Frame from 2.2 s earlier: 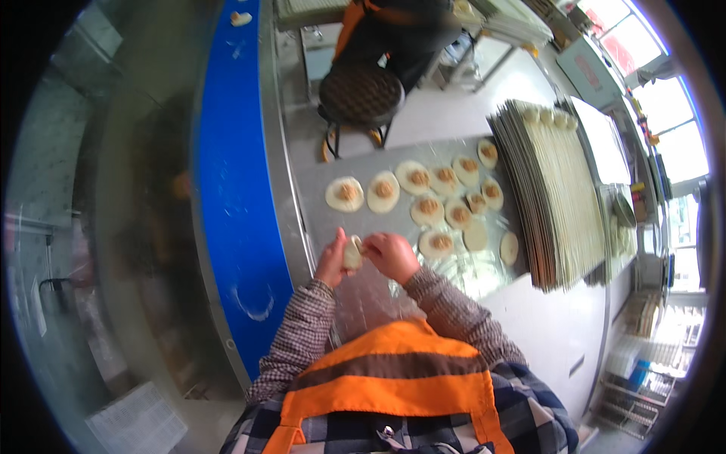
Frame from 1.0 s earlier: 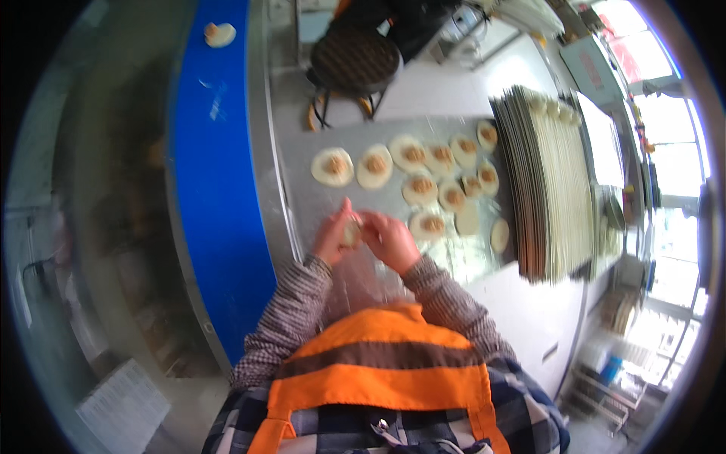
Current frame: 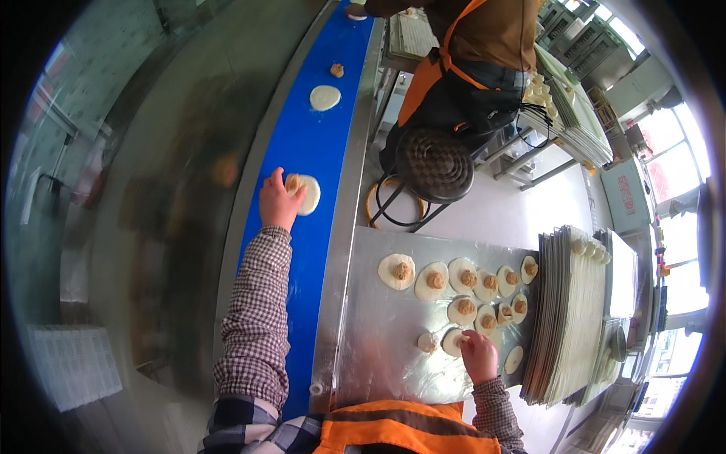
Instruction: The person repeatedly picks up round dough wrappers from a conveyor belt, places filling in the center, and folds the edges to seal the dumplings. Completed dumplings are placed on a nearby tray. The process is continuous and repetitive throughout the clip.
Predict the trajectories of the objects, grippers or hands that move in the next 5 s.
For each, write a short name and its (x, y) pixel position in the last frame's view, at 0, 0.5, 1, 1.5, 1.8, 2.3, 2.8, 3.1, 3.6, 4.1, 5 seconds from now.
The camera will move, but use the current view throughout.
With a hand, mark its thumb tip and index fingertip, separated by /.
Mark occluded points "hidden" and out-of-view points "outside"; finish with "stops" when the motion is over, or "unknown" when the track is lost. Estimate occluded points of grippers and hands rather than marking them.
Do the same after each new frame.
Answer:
dough wrapper with filling: (302, 193) (238, 259) (220, 329) (256, 412) (286, 430) (426, 385) (384, 330) (366, 332) (356, 336) (392, 406) outside
round dough wrapper: (324, 98) (324, 98) (324, 98) (279, 279) (270, 330) (410, 317) (401, 319) stops
ball of meat filling: (337, 70) (337, 70) (304, 158) (277, 274) (333, 293) (415, 315) (405, 316) stops
left hand: (300, 185)/(281, 171) (288, 277)/(271, 253) (290, 353)/(271, 340) (282, 409)/(268, 399) (246, 415)/(249, 400) (362, 337)/(368, 314) (368, 301)/(381, 292) (368, 298)/(369, 287) (371, 301)/(375, 287) (375, 317)/(380, 307) (399, 345)/(400, 332)
right hand: (463, 342)/(466, 336) (396, 209)/(394, 207) (307, 158)/(312, 155) (282, 263)/(284, 244) (267, 336)/(268, 318) (403, 309)/(416, 298) (408, 317)/(409, 302) (412, 315)/(416, 301) (434, 321)/(438, 313) (409, 322)/(408, 312) (410, 349)/(411, 338)

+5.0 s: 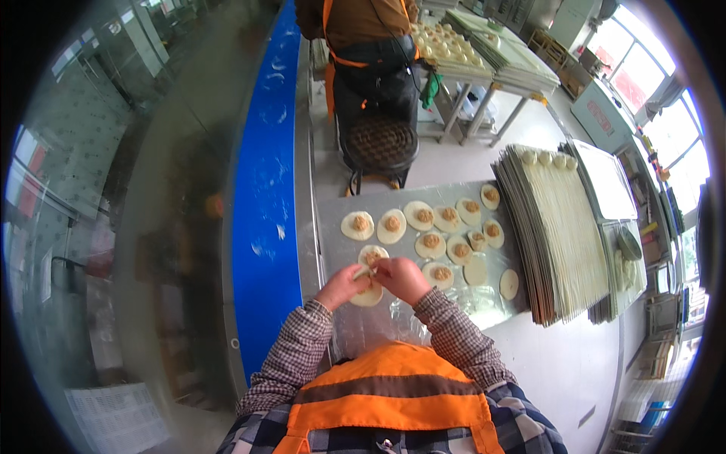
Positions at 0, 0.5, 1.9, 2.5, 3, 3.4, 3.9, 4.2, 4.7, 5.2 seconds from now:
dough wrapper with filling: (365, 287) (358, 292) (363, 292) (355, 283) (358, 284) (349, 273) (349, 277) (342, 283) (341, 291) (334, 292)
left hand: (370, 281)/(371, 273) (360, 277)/(367, 275) (366, 286)/(367, 281) (357, 277)/(359, 275) (356, 271)/(365, 268) (331, 258)/(355, 268) (341, 261)/(358, 269) (346, 265)/(360, 269) (354, 266)/(367, 277) (336, 262)/(356, 276)
right hand: (375, 277)/(374, 269) (376, 281)/(378, 278) (374, 289)/(374, 285) (370, 284)/(368, 280) (370, 279)/(371, 279) (363, 277)/(363, 265) (364, 280)/(365, 269) (366, 281)/(365, 275) (372, 283)/(370, 278) (362, 287)/(364, 283)

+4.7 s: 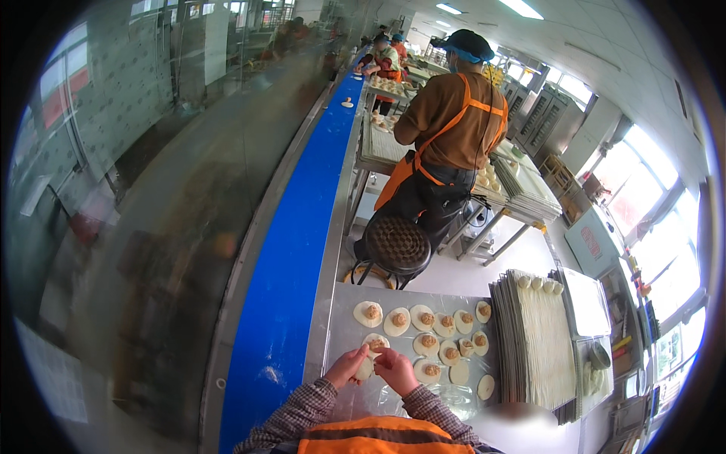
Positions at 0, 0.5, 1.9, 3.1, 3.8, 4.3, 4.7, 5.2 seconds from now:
dough wrapper with filling: (364, 365) (358, 366) (555, 318) (563, 307) stops
round dough wrapper: (375, 345) (375, 345) (375, 345) (368, 349) (378, 364) (386, 372) (384, 383) (378, 388)
ball of meat filling: (375, 344) (375, 344) (375, 344) (372, 347) (376, 360) (388, 368) (388, 379) (383, 386)
left hand: (366, 348)/(371, 360) (351, 340)/(364, 356) (482, 342)/(482, 349) (370, 349)/(353, 340) (375, 355)/(374, 348) (387, 367)/(384, 358) (387, 379)/(387, 369) (379, 381)/(381, 375)
right hand: (376, 365)/(375, 361) (371, 366)/(372, 364) (547, 319)/(553, 314) (455, 356)/(452, 349) (387, 356)/(387, 354) (396, 362)/(396, 356) (396, 374)/(396, 368) (391, 380)/(390, 374)

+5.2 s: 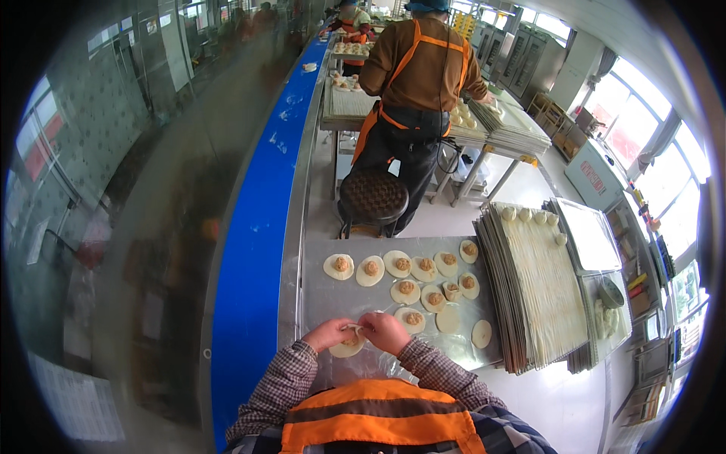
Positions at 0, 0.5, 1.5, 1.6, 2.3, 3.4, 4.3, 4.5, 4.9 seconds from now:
left hand: (354, 334)/(358, 328) (354, 329)/(357, 326) (346, 334)/(351, 330) (345, 332)/(350, 328) (348, 330)/(353, 326) (336, 314)/(351, 330) (340, 318)/(348, 329) (335, 314)/(350, 331) (326, 316)/(340, 329)
right hand: (362, 331)/(361, 324) (360, 331)/(361, 327) (356, 336)/(356, 333) (356, 336)/(355, 334) (357, 337)/(357, 333) (350, 336)/(349, 331) (352, 335)/(351, 329) (350, 335)/(349, 332) (343, 341)/(344, 333)

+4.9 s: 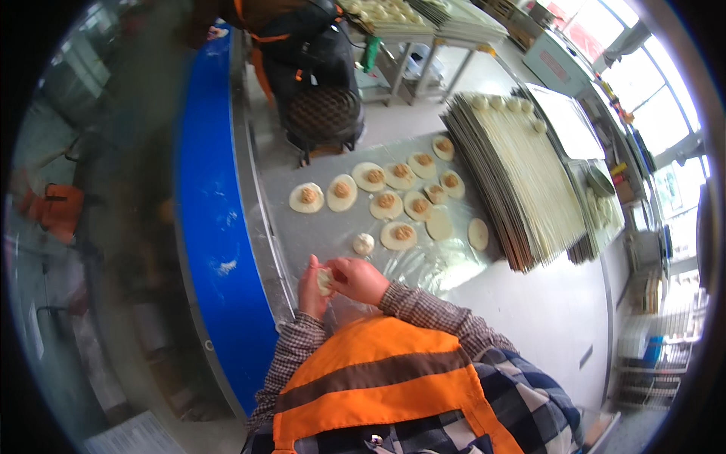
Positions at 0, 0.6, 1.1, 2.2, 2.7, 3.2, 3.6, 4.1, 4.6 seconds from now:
round dough wrapper: (326, 281) (328, 290) (335, 296) (532, 127) stops
round dough wrapper: hidden hidden hidden (235, 76) (235, 76) (235, 76) (235, 76) (235, 76) (228, 270)
left hand: (308, 258)/(327, 268) (315, 261)/(337, 270) (328, 264)/(346, 277) (379, 236)/(393, 243) (349, 241)/(364, 244) (295, 251)/(307, 252) (332, 274)/(337, 277) (223, 232)/(216, 236) (230, 272)/(228, 266)
right hand: (334, 282)/(333, 274) (338, 288)/(336, 280) (341, 291)/(339, 286) (525, 131)/(528, 125) (524, 130)/(531, 122) (466, 216)/(462, 214) (386, 276)/(387, 275) stops

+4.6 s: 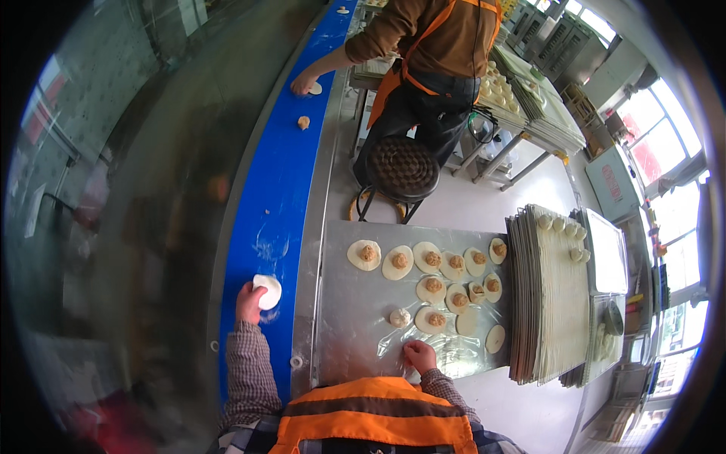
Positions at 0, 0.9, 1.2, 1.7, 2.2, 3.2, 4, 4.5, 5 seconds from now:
round dough wrapper: (267, 291) (290, 200) (255, 232) (306, 287) (342, 300) (363, 301) (367, 298) (358, 312) (349, 328)
ball of meat filling: (303, 121) (267, 205) (257, 234) (306, 287) (339, 299) hidden hidden hidden hidden
round dough wrapper: hidden hidden hidden hidden hidden (310, 77) (310, 77) (279, 142) (283, 221)
left hand: (262, 287)/(262, 279) (291, 212)/(292, 198) (251, 230)/(256, 224) (305, 286)/(306, 277) (338, 297)/(344, 293) (371, 301)/(365, 293) (378, 300)/(370, 298) (375, 297)/(369, 294) (351, 311)/(350, 306)
right hand: (405, 347)/(405, 348) (409, 349)/(408, 351) (408, 343)/(407, 345) (397, 340)/(396, 342) (388, 328)/(379, 325) (390, 219)/(385, 223) (327, 114)/(328, 116) (284, 158)/(294, 152) (282, 226)/(284, 216)

